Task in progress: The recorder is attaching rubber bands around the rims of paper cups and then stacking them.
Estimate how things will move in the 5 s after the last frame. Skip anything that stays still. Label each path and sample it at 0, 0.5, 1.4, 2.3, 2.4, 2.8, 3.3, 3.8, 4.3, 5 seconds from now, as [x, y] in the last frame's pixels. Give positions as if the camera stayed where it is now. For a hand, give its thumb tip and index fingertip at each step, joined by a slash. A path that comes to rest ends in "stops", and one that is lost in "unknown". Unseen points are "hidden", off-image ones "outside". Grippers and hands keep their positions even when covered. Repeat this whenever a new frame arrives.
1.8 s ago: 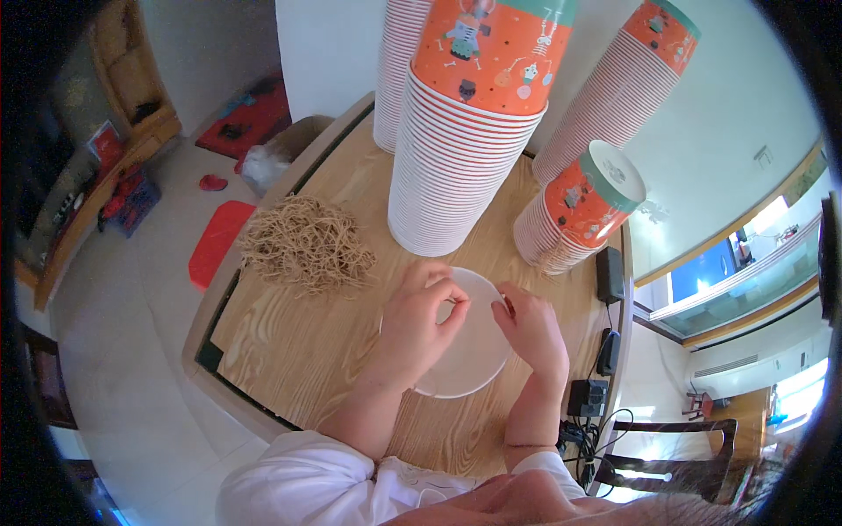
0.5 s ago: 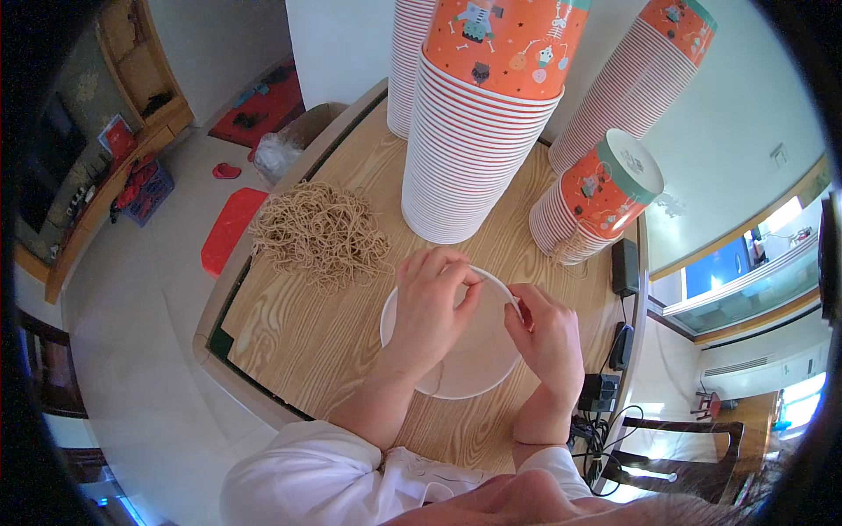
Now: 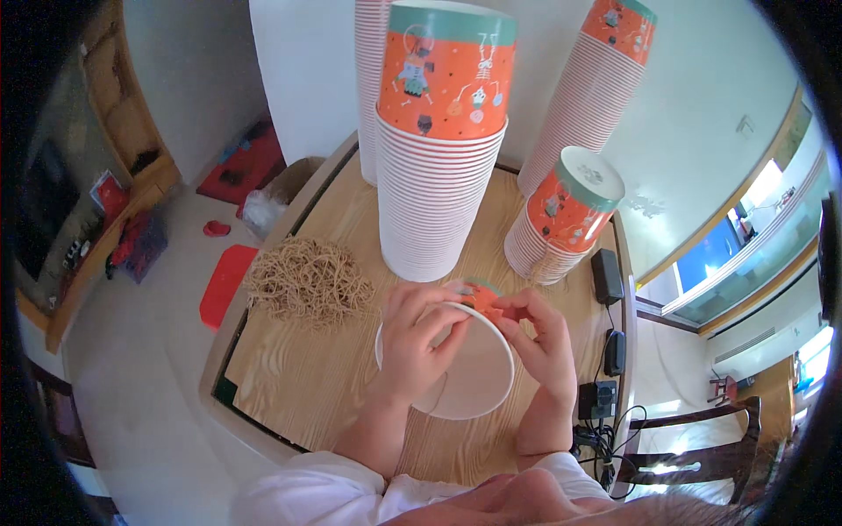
orange paper bucket with white inside: [449, 352] [451, 351] [473, 406] [464, 410] [464, 414] [471, 413] [466, 412] stops
tan twine string: [445, 381] [440, 392] [480, 405] [459, 408] [458, 410] [464, 408] [465, 405] [467, 404] [469, 396] [472, 399]
left hand: [461, 319]/[459, 316] [472, 332]/[470, 327] [459, 343]/[451, 340] [446, 354]/[459, 346] [446, 354]/[456, 349] [458, 355]/[452, 349] [444, 334]/[441, 331] [453, 344]/[449, 338] [452, 326]/[457, 332] [453, 339]/[458, 333]
right hand: [499, 322]/[497, 304] [491, 326]/[488, 311] [488, 319]/[488, 320] [466, 324]/[466, 323] [463, 328]/[463, 326] [467, 341]/[467, 336] [466, 336]/[465, 333] [467, 335]/[468, 333] [472, 330]/[472, 325] [472, 336]/[477, 329]

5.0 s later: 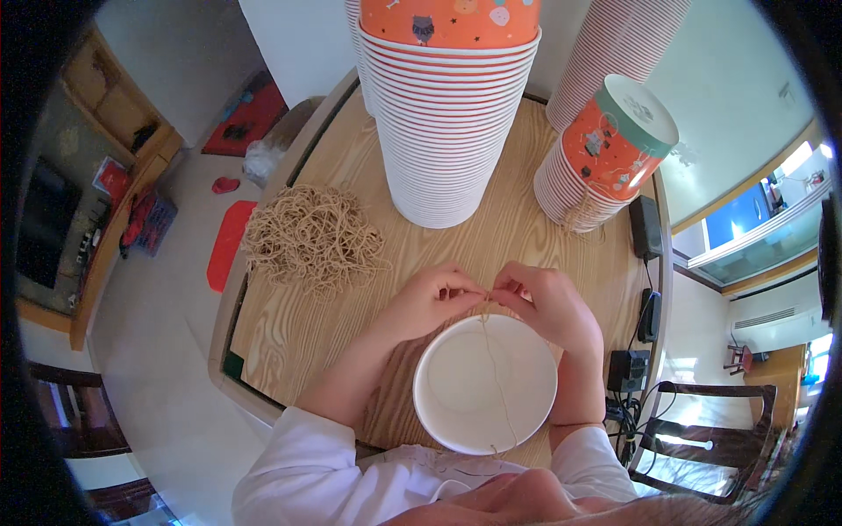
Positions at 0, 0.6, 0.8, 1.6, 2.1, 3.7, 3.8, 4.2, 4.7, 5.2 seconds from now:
left hand: [476, 301]/[482, 293] [481, 289]/[485, 287] [480, 290]/[485, 285] [483, 297]/[487, 294] [487, 304]/[497, 296] [488, 305]/[486, 297] [488, 305]/[488, 298] [486, 304]/[492, 297] [484, 301]/[489, 295] [475, 280]/[477, 279]
right hand: [498, 299]/[504, 290] [491, 286]/[495, 277] [494, 283]/[495, 277] [512, 290]/[513, 280] [502, 304]/[503, 295] [503, 304]/[506, 296] [502, 305]/[506, 296] [499, 298]/[504, 288] [503, 293]/[503, 290] [509, 317]/[501, 297]

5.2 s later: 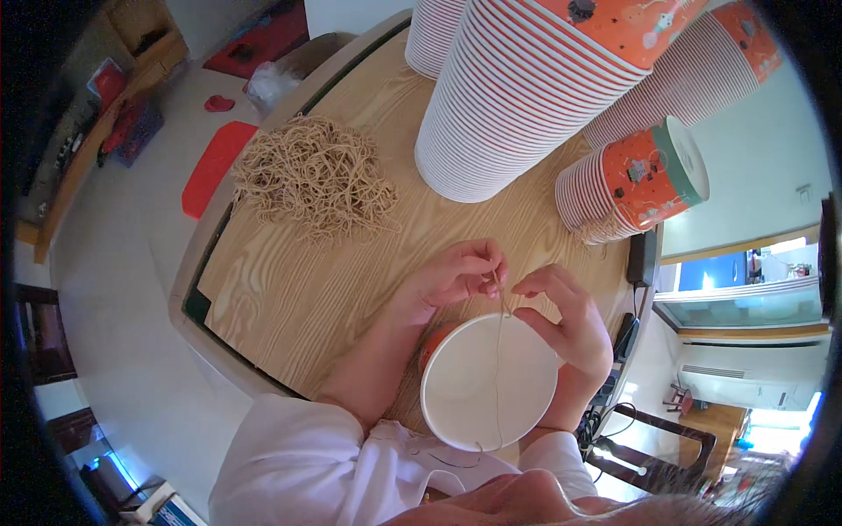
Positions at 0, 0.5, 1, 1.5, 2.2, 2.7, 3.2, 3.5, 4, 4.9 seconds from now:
tan twine string: [499, 364] [499, 369] [514, 370] [519, 366] [529, 359] [523, 362] [521, 359] [502, 362] [487, 368] [505, 387]
left hand: [491, 266]/[493, 266] [497, 264]/[502, 263] [501, 313]/[522, 300] [510, 302]/[517, 301] [503, 301]/[511, 296] [512, 297]/[521, 299] [508, 287]/[511, 285] [505, 267]/[508, 271] [504, 259]/[507, 266] [511, 320]/[475, 370]
right hand: [523, 314]/[522, 292] [507, 330]/[505, 305] [529, 292]/[532, 281] [535, 285]/[533, 273] [543, 283]/[544, 273] [538, 283]/[537, 274] [536, 292]/[536, 269] [527, 296]/[526, 281] [531, 291]/[537, 275] [530, 298]/[531, 291]

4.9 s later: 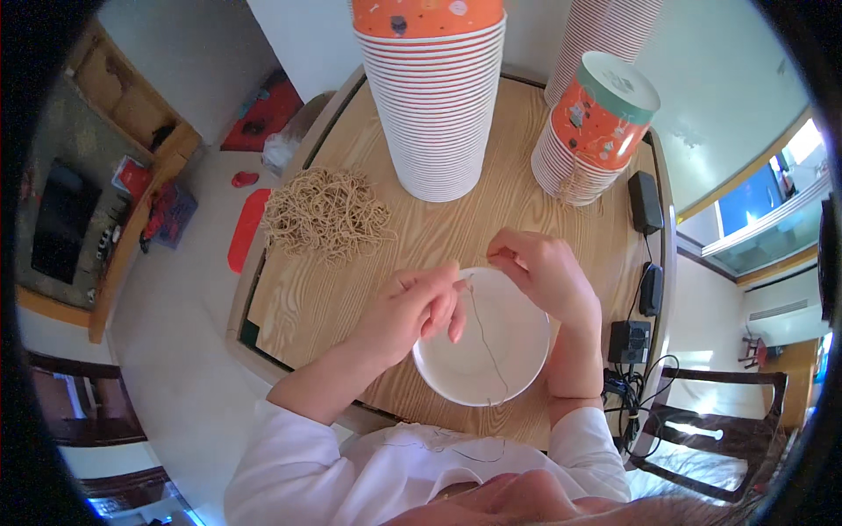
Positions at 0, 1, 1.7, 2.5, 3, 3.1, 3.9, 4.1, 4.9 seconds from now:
orange paper bucket with white inside: [482, 337] [469, 353] [491, 362] [477, 368] [481, 369] [482, 370] [484, 359] stops
tan twine string: [484, 341] [428, 349] [460, 361] [455, 360] [469, 362] [470, 362] [486, 352] stops
left hand: [452, 269]/[437, 319] [460, 293]/[459, 271] [469, 318]/[462, 301] [461, 299]/[464, 295] [459, 300]/[477, 294] [464, 299]/[480, 291] [465, 266]/[481, 278] [468, 279]/[485, 274] [480, 284]/[484, 276]
right hand: [500, 260]/[500, 254] [495, 287]/[496, 283] [491, 277]/[492, 269] [490, 278]/[492, 272] [490, 273]/[487, 268] [488, 276]/[486, 271] [492, 282]/[491, 273] [495, 281]/[494, 271] [494, 281]/[500, 271]

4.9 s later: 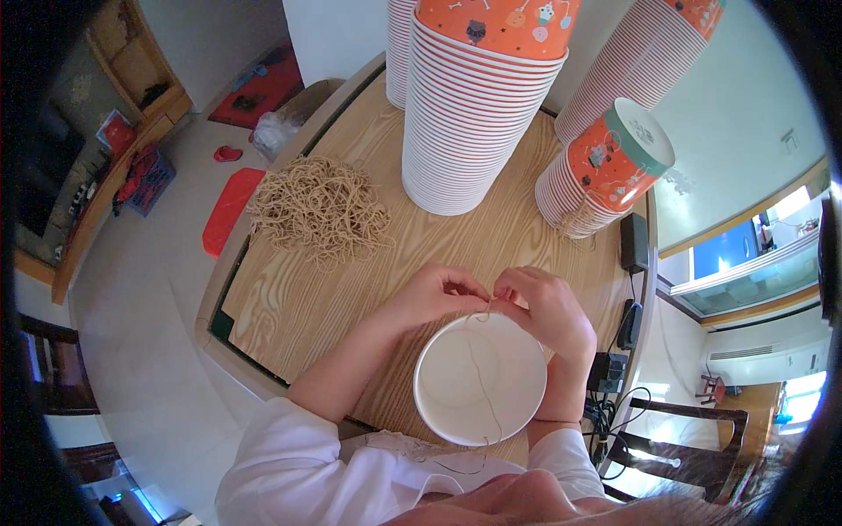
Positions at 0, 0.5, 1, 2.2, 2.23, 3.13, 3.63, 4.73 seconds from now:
orange paper bucket with white inside: [480, 379] [480, 378] [479, 373] [479, 364] [479, 364] [463, 378] [469, 378] [481, 371]
tan twine string: [478, 375] [478, 374] [476, 368] [480, 353] [480, 354] [471, 360] [477, 371] [494, 365]
left hand: [481, 305]/[485, 297] [477, 299]/[482, 297] [461, 277]/[465, 277] [454, 251]/[459, 251] [456, 250]/[461, 250] [475, 264]/[477, 263] [482, 266]/[483, 264] [486, 315]/[489, 306]
right hand: [498, 304]/[505, 294] [493, 303]/[504, 289] [495, 307]/[495, 295] [490, 317]/[483, 290] [489, 321]/[479, 290] [492, 334]/[475, 314] [472, 324]/[465, 316] [520, 349]/[513, 330]

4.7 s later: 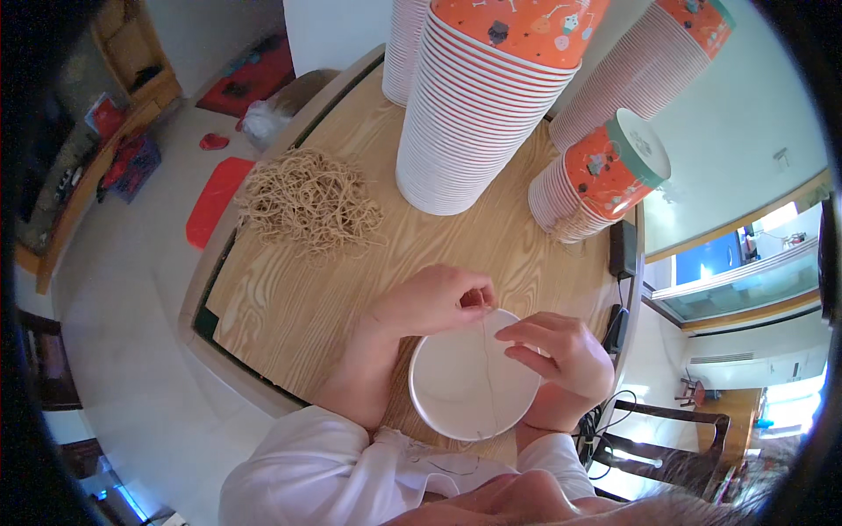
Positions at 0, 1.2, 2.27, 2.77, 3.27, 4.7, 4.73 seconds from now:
orange paper bucket with white inside: [475, 375] [486, 362] [487, 361] [486, 362] [484, 361] [494, 376] [494, 377]
tan twine string: [488, 370] [518, 346] [522, 343] [519, 343] [518, 344] [536, 346] [536, 346]
left hand: [481, 319]/[483, 309] [486, 298]/[487, 286] [484, 296]/[481, 289] [490, 289]/[485, 278] [490, 287]/[488, 276] [468, 321]/[463, 307] [470, 327]/[463, 312]
right hand: [515, 354]/[510, 335] [517, 281]/[515, 270] [514, 280]/[515, 271] [511, 280]/[511, 272] [510, 280]/[513, 269] [531, 297]/[534, 283] [530, 298]/[533, 283]

